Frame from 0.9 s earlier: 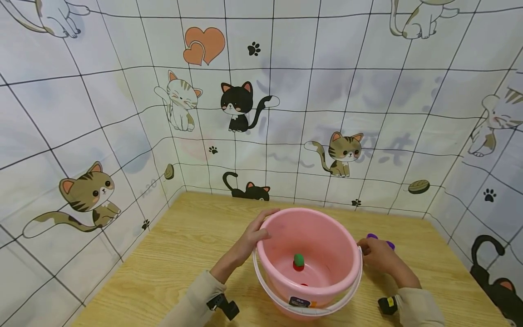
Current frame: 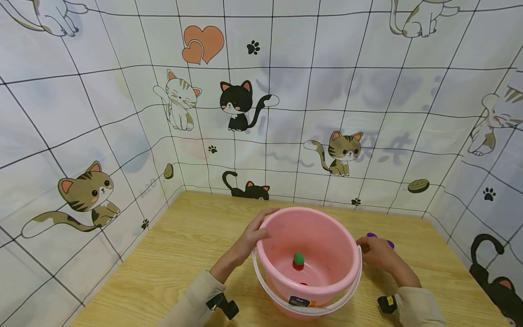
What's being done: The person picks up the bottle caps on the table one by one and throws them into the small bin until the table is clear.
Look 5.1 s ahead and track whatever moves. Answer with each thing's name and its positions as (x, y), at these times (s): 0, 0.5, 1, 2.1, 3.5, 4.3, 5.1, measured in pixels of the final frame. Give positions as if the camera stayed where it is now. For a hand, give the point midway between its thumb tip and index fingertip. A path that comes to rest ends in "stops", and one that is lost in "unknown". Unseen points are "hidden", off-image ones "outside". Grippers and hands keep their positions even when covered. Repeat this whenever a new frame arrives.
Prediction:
lime green bottle cap: hidden hidden hidden (365, 241) (365, 234) (365, 231) (360, 216)
right hand: (357, 252) (358, 253) (360, 251) (365, 242) (365, 235) (366, 231) (358, 216)

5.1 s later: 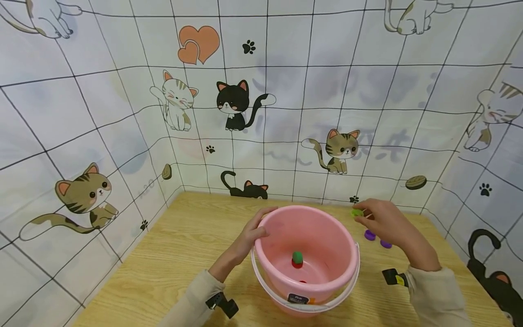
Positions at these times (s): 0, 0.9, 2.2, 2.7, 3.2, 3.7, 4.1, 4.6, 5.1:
lime green bottle cap: (357, 213) (349, 198) (324, 193) (316, 196) (313, 199) (313, 199) stops
right hand: (356, 214) (349, 200) (325, 195) (317, 200) (314, 202) (314, 204) stops

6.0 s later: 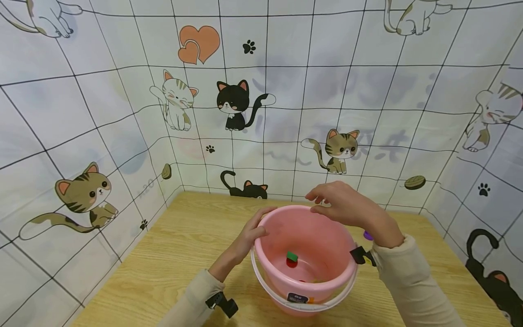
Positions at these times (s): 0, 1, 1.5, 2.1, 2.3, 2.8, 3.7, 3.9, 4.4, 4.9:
right hand: (313, 207) (339, 204) (358, 220) (365, 232) (366, 234) (375, 237) (390, 240) (391, 242) (389, 243) (385, 245)

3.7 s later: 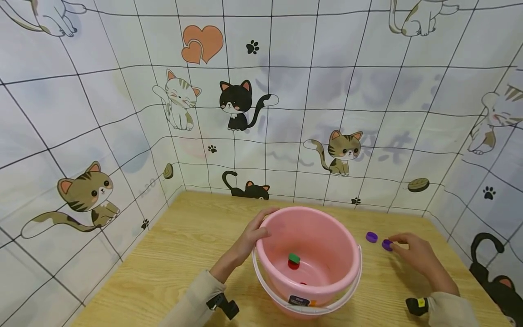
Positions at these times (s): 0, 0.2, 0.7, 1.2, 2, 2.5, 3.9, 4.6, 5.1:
right hand: (393, 243) (394, 245) (392, 246) (387, 248) (389, 250) (389, 252) (388, 249) (386, 243) (383, 239)

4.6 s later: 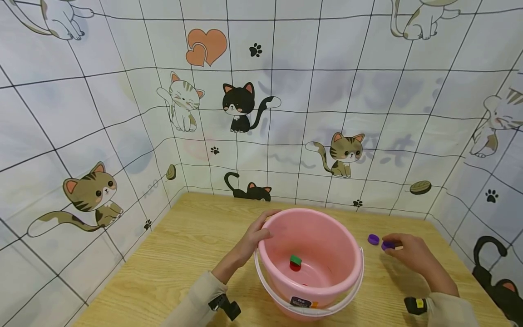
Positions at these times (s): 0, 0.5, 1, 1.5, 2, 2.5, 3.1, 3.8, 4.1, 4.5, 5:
purple bottle cap: (389, 245) (386, 240) (384, 235) (380, 231) (380, 223) (371, 214) (353, 202) (335, 197) (329, 197) (324, 197) (321, 198)
right hand: (388, 245) (385, 241) (382, 237) (379, 233) (378, 225) (369, 215) (351, 204) (334, 200) (328, 199) (323, 200) (320, 201)

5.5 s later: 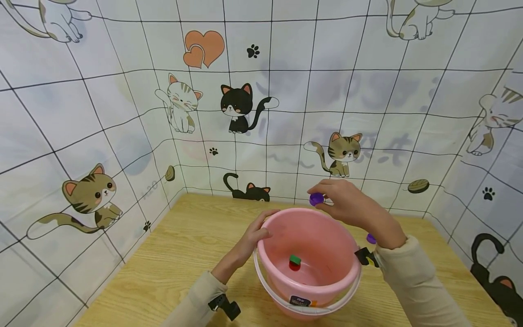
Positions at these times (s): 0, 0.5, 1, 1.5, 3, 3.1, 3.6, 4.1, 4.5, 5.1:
purple bottle cap: (316, 199) (315, 200) (315, 201) (316, 284) hidden hidden hidden hidden hidden hidden
right hand: (316, 203) (314, 204) (314, 205) (315, 205) (350, 215) (352, 217) (358, 221) (363, 224) (365, 233) (369, 239)

